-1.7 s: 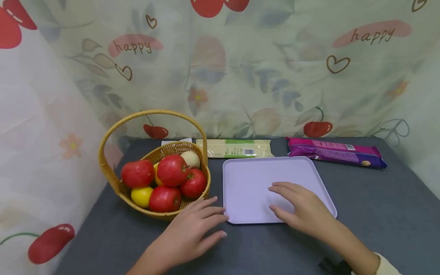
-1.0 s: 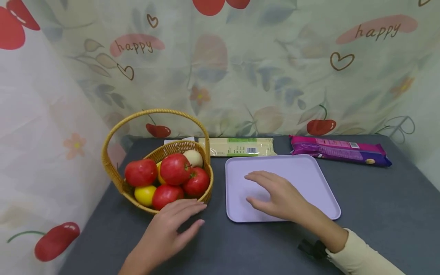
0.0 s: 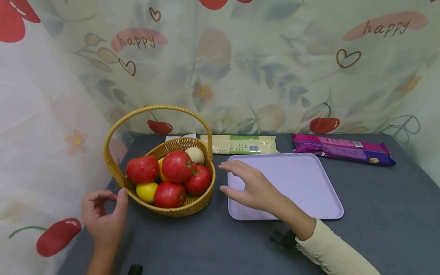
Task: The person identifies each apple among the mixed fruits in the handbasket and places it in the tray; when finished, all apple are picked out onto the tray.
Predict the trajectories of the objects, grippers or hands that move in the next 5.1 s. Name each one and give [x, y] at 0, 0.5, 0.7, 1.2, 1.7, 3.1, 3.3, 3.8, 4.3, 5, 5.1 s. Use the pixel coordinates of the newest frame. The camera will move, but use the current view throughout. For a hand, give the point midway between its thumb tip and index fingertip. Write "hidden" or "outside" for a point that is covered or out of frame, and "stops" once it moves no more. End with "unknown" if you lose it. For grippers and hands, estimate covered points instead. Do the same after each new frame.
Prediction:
red apple: [177, 166] [177, 166] [177, 166] [177, 166] [177, 166] [178, 166] [178, 166] [181, 166] [178, 168] [187, 169] [191, 170]
left hand: [120, 190] [119, 179] [128, 180] [128, 179] [130, 175] stops
right hand: [220, 178] [215, 176] [212, 177] [201, 173] [195, 175] [180, 164] [181, 164] [181, 163] [181, 162] [188, 166] [191, 166]

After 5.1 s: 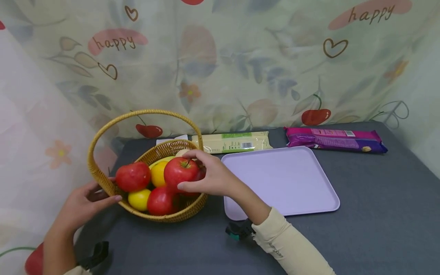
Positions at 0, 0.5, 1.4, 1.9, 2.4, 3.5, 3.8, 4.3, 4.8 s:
red apple: [181, 175] [194, 173] [230, 152] [232, 154] [231, 156] stops
right hand: [182, 170] [195, 168] [227, 149] [230, 151] [227, 154] [225, 149] [202, 161] [151, 173] [141, 164]

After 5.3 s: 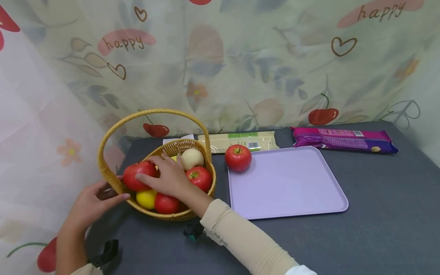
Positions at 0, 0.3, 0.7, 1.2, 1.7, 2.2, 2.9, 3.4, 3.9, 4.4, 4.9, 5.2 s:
red apple: [140, 176] [140, 177] [138, 181] [137, 184] [140, 181] [154, 182] [182, 178] [209, 163] [236, 145] [262, 144] [264, 153] [265, 154]
right hand: [146, 166] [146, 169] [143, 175] [139, 179] [142, 178] [157, 178] [178, 174] [206, 161] [232, 141] [258, 139] [260, 150] [260, 148]

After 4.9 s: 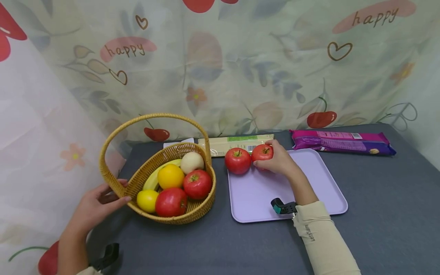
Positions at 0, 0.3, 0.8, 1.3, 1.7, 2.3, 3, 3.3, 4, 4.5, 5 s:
red apple: [197, 184] [197, 184] [197, 184] [197, 184] [194, 185] [193, 186] [191, 182] [192, 181] [196, 180] [200, 181] [206, 179]
right hand: [260, 152] [260, 150] [242, 146] [197, 181] [196, 189] [194, 185] [190, 180] [190, 179] [194, 179] [198, 179] [205, 176]

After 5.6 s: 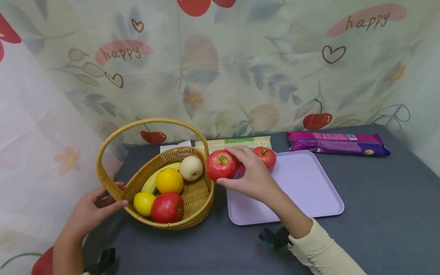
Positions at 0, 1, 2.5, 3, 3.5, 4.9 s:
red apple: [222, 167] [279, 140] [289, 158] stops
right hand: [220, 165] [277, 136] [297, 152] [291, 146] [209, 183] [169, 203]

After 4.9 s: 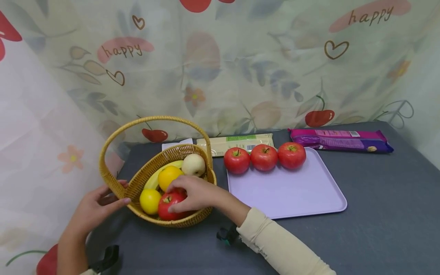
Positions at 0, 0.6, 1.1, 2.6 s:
red apple: [173, 205] [173, 205] [182, 199] [244, 184]
right hand: [171, 201] [171, 203] [178, 195] [239, 182]

